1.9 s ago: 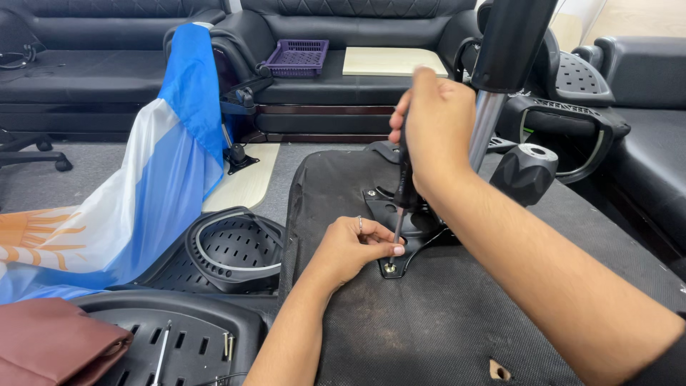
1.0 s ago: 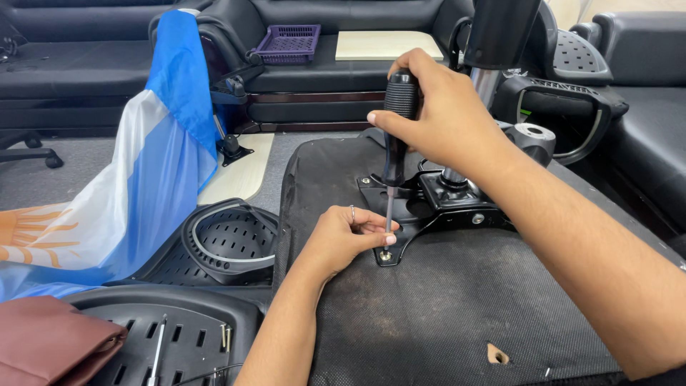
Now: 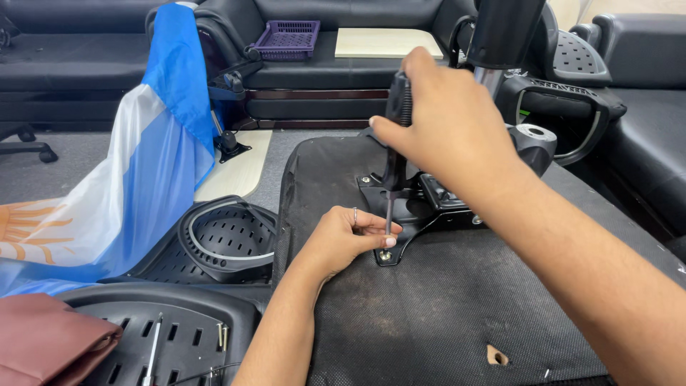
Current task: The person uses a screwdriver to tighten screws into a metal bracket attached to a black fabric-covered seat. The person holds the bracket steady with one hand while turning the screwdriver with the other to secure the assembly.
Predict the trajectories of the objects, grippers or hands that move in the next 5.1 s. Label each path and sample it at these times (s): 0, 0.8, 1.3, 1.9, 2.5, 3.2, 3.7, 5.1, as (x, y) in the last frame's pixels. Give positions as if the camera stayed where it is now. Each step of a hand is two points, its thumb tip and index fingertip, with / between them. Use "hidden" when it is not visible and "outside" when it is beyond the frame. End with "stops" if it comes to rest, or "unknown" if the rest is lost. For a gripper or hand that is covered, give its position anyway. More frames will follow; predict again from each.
black-handled screwdriver: (396, 163) (389, 160) (385, 163) (381, 160) (387, 193) (383, 156) (393, 158) (379, 162)
right hand: (377, 123)/(416, 75) (360, 119)/(386, 76) (363, 107)/(407, 86) (356, 53)/(360, 113) (385, 45)/(376, 98) (370, 112)/(362, 83) (375, 98)/(422, 76) (361, 127)/(384, 55)

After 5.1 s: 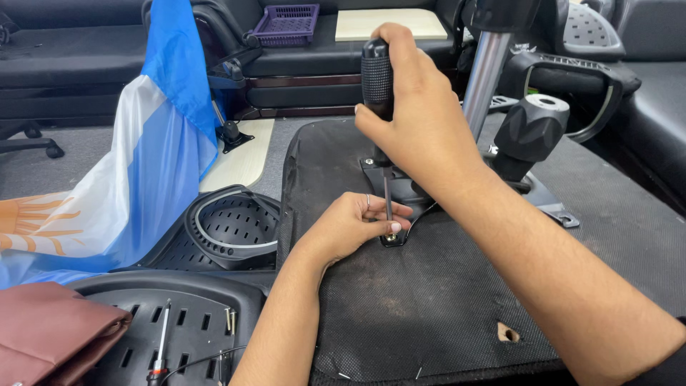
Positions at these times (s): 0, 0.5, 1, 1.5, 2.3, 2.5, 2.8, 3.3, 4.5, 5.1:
black-handled screwdriver: (382, 145) (487, 100) (465, 166) (465, 169) (553, 235) (550, 249) (548, 238) (540, 202) (504, 208) (501, 207)
black fabric chair seat with metal bracket: (466, 247) (466, 247) (466, 247) (458, 238) (454, 238) (451, 236) (442, 229) (434, 221) (441, 231) (449, 241)
left hand: (399, 228)/(407, 214) (368, 199)/(363, 194) (348, 193)/(346, 189) (307, 183)/(272, 166) (281, 201)/(280, 221) (277, 208)/(277, 222) (276, 217)/(276, 230) (294, 232)/(271, 237) (396, 329)/(355, 341) (354, 206)/(350, 221)
right hand: (363, 109)/(386, 34) (510, 64)/(575, 22) (480, 154)/(551, 149) (483, 155)/(550, 147) (601, 217)/(685, 213) (590, 238)/(675, 232) (586, 224)/(665, 218) (575, 173)/(627, 169) (521, 208)/(602, 198) (525, 201)/(596, 193)

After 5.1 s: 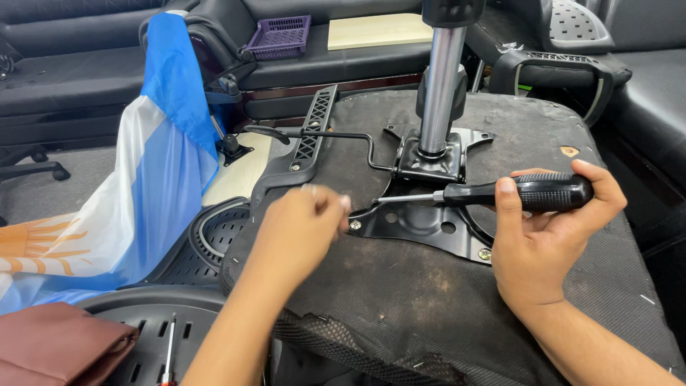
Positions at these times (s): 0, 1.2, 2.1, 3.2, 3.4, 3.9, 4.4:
black-handled screwdriver: (480, 194) (478, 190) (461, 185) (439, 164) (441, 164) (437, 157) (440, 162)
left hand: (342, 204)/(340, 219) (347, 143)/(341, 132) (364, 192)/(366, 193) (365, 224)/(367, 219) (365, 229)/(367, 222) (364, 235)/(369, 223) (367, 231)/(371, 220)
right hand: (503, 186)/(568, 173) (510, 171)/(564, 153) (493, 155)/(539, 131) (455, 125)/(496, 91) (460, 126)/(498, 89) (451, 116)/(488, 83) (457, 126)/(492, 89)

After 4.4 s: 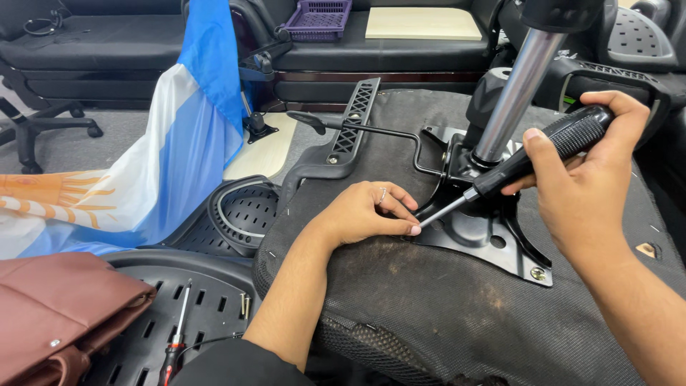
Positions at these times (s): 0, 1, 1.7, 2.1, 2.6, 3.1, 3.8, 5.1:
black-handled screwdriver: (508, 172) (508, 160) (500, 160) (462, 148) (435, 144) (424, 161) (420, 163) (436, 151)
left hand: (411, 235)/(414, 223) (407, 216)/(414, 217) (408, 216)/(413, 212) (402, 213)/(411, 214) (399, 216)/(409, 219) (396, 225)/(409, 223) (396, 230)/(415, 221) (406, 213)/(419, 206)
right hand: (537, 135)/(586, 98) (530, 119)/(585, 73) (527, 116)/(578, 75) (472, 120)/(516, 49) (418, 126)/(446, 48) (404, 124)/(456, 50) (408, 122)/(450, 56) (417, 110)/(465, 54)

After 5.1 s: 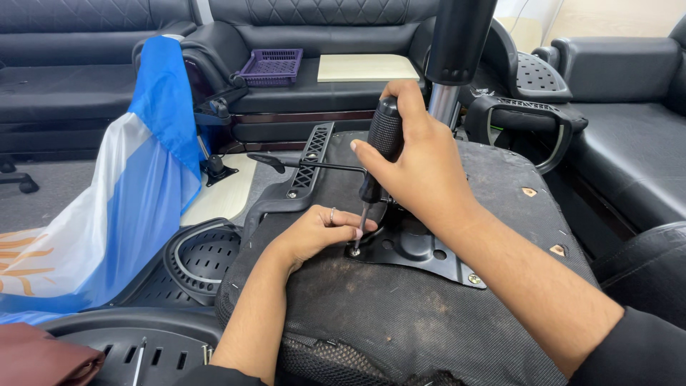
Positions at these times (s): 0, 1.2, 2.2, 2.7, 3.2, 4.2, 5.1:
black-handled screwdriver: (374, 177) (360, 170) (370, 175) (364, 174) (362, 173) (367, 172) (373, 180)
right hand: (356, 143)/(388, 99) (335, 81)/(362, 113) (378, 76)/(372, 115) (340, 84)/(365, 119) (346, 79)/(354, 114) (339, 88)/(361, 113) (339, 107)/(355, 133)

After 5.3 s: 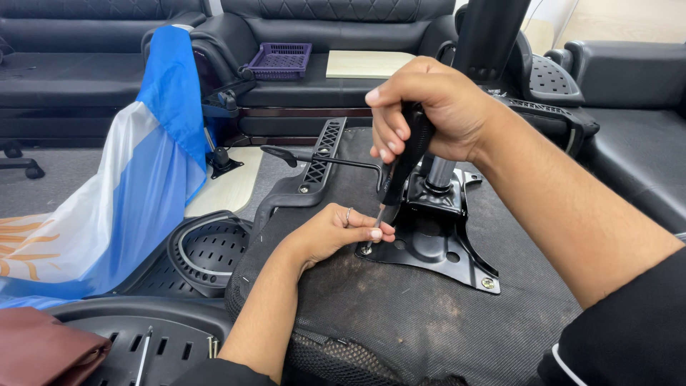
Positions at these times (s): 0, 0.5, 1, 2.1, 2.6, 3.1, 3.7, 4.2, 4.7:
black-handled screwdriver: (399, 177) (409, 188) (412, 186) (410, 185) (406, 186) (398, 185) (402, 185) (400, 185) (389, 182)
right hand: (373, 95)/(403, 132) (405, 106)/(435, 139) (411, 100)/(416, 129) (421, 82)/(441, 126) (453, 89)/(434, 104) (376, 120)/(375, 148) (400, 90)/(429, 137) (439, 89)/(425, 110) (366, 100)/(374, 138)

